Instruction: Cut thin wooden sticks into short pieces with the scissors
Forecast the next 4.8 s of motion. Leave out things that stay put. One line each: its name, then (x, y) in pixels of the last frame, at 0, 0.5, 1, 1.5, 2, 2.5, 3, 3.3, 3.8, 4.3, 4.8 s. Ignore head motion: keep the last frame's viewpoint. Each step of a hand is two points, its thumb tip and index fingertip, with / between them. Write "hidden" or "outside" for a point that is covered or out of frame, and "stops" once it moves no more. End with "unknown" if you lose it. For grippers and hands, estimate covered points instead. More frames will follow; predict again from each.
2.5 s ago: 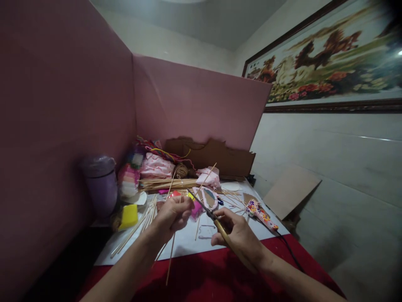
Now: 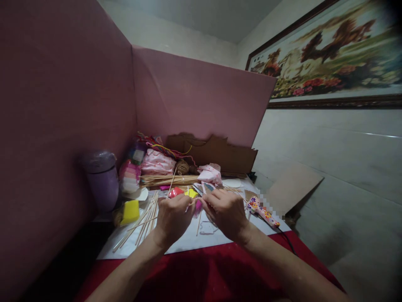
long thin wooden stick: (182, 208) (161, 215) (149, 220) hidden hidden hidden hidden hidden hidden hidden hidden
long thin wooden stick: (171, 183) (171, 183) (171, 183) (171, 183) (181, 188) (219, 167) (191, 181) (193, 179) (193, 185) (195, 190) (193, 194)
short wooden measuring stick: hidden (173, 232) (150, 233) (149, 236) (149, 237) (185, 206) (181, 211) (180, 208) stops
short cut wooden stick piece: hidden (219, 194) (234, 196) (234, 197) hidden hidden hidden hidden hidden hidden hidden
left hand: (195, 202)/(192, 213) (199, 199)/(193, 209) (171, 178)/(169, 186) unknown
right hand: (202, 200)/(207, 205) (207, 192)/(210, 200) (213, 190)/(214, 191) (198, 193)/(200, 196) (191, 200)/(192, 204) (186, 202)/(184, 205) (184, 217)/(184, 222) (184, 220)/(182, 225) (181, 221)/(184, 226) (183, 217)/(182, 222) (180, 218)/(184, 223)

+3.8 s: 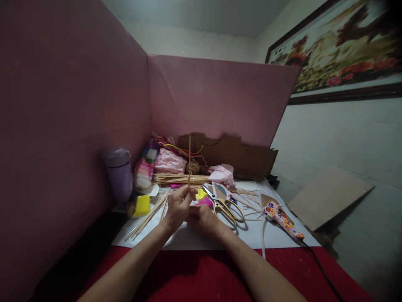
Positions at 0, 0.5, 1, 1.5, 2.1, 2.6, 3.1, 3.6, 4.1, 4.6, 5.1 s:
gold-handled scissors: (222, 206) (222, 206) (222, 206) (222, 206) (222, 206) (222, 206) (222, 206) (222, 206) (216, 199) (220, 199) (238, 218)
long thin wooden stick: (189, 178) (189, 179) (188, 181) (184, 184) (184, 186) (185, 186) (186, 187) (186, 185) (183, 184) (179, 184) (191, 188)
short wooden measuring stick: (189, 204) (189, 200) (188, 203) (187, 203) (188, 206) (188, 206) (189, 207) (188, 206) (187, 211) (184, 213) (177, 233)
left hand: (195, 189)/(196, 197) (195, 188)/(192, 198) (193, 187)/(194, 193) (191, 185)/(189, 193) (191, 185)/(192, 187) (192, 185)/(193, 188) (192, 184)/(193, 189) (191, 182)/(194, 186) (189, 181)/(188, 189) (189, 183)/(189, 190) (198, 189)/(197, 201)
right hand: (187, 218)/(190, 224) (190, 215)/(188, 219) (188, 216)/(191, 220) (187, 215)/(190, 219) (188, 212)/(191, 219) (187, 212)/(191, 219) (188, 212)/(191, 220) (188, 211)/(191, 219) (209, 201)/(208, 202) (224, 208)/(220, 191) (231, 233)/(233, 216)

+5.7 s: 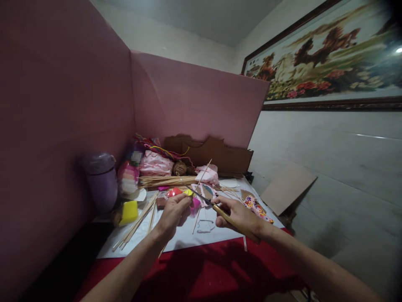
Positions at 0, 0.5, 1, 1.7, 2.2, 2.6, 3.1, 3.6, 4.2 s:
gold-handled scissors: (219, 210) (217, 209) (216, 210) (214, 213) (213, 219) (215, 220) (216, 218) (214, 222) (219, 224)
short wooden measuring stick: (165, 245) (163, 247) (159, 241) (153, 233) (158, 242) (161, 249) hidden hidden (163, 243)
left hand: (193, 198)/(189, 207) (192, 197)/(190, 206) (193, 197)/(189, 206) (191, 201)/(190, 207) (191, 201)/(182, 207) (191, 209)/(183, 209) (192, 202)/(187, 209) (191, 199)/(184, 207) (191, 208)/(184, 212)
right hand: (211, 223)/(212, 211) (210, 223)/(211, 210) (209, 222)/(211, 212) (204, 223)/(210, 217) (203, 230)/(208, 218) (207, 235)/(211, 222) (206, 231)/(211, 220) (202, 237)/(208, 220) (212, 248)/(214, 223)

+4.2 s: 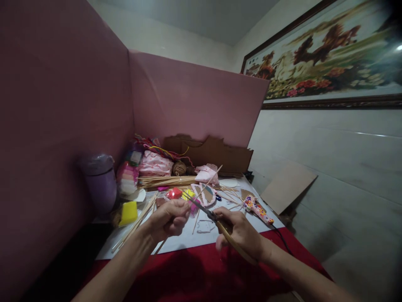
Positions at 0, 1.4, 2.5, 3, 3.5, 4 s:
gold-handled scissors: (219, 224) (202, 203) stops
short wooden measuring stick: (162, 244) (149, 229) (143, 216) (142, 214) stops
left hand: (190, 209)/(183, 213) (190, 201)/(188, 209) (190, 208)/(189, 210) (187, 210)/(192, 209) (190, 210)/(191, 211) (188, 215)/(190, 216)
right hand: (212, 248)/(214, 224) (201, 198)/(196, 186) (205, 201)/(202, 199) (209, 204)/(203, 205) (209, 209)/(205, 209) (210, 215)/(207, 214)

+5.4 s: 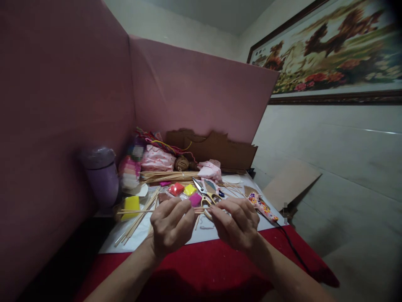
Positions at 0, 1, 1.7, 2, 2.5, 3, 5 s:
long thin wooden stick: (193, 210) (190, 202) (166, 202) (159, 208) (163, 208) (174, 198) hidden
short wooden measuring stick: (142, 211) (148, 210) (159, 223) (165, 229) (175, 212) (180, 195) (183, 189)
short cut wooden stick piece: hidden hidden (227, 185) (231, 189) (238, 193) hidden hidden
left hand: (194, 211)/(196, 214) (193, 199)/(186, 207) (193, 194)/(189, 203) (185, 184)/(181, 192) (174, 178)/(176, 187) (187, 187)/(186, 187) unknown
right hand: (213, 212)/(212, 210) (204, 201)/(203, 204) (224, 183)/(222, 185) (227, 184)/(223, 181) (180, 202)/(178, 208) (176, 210)/(180, 215) (183, 200)/(183, 208)

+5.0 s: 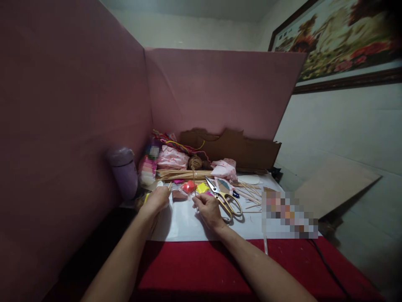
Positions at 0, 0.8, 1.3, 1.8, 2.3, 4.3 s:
short wooden measuring stick: (194, 186) (197, 187) (258, 166) (219, 169) hidden (219, 173)
long thin wooden stick: hidden hidden hidden (191, 176) (192, 175) (195, 200)
right hand: (194, 197)/(193, 205) (195, 204)/(191, 208) (240, 176)/(233, 179) (219, 183)/(218, 186) (220, 188)/(219, 188) (223, 188)/(223, 189)

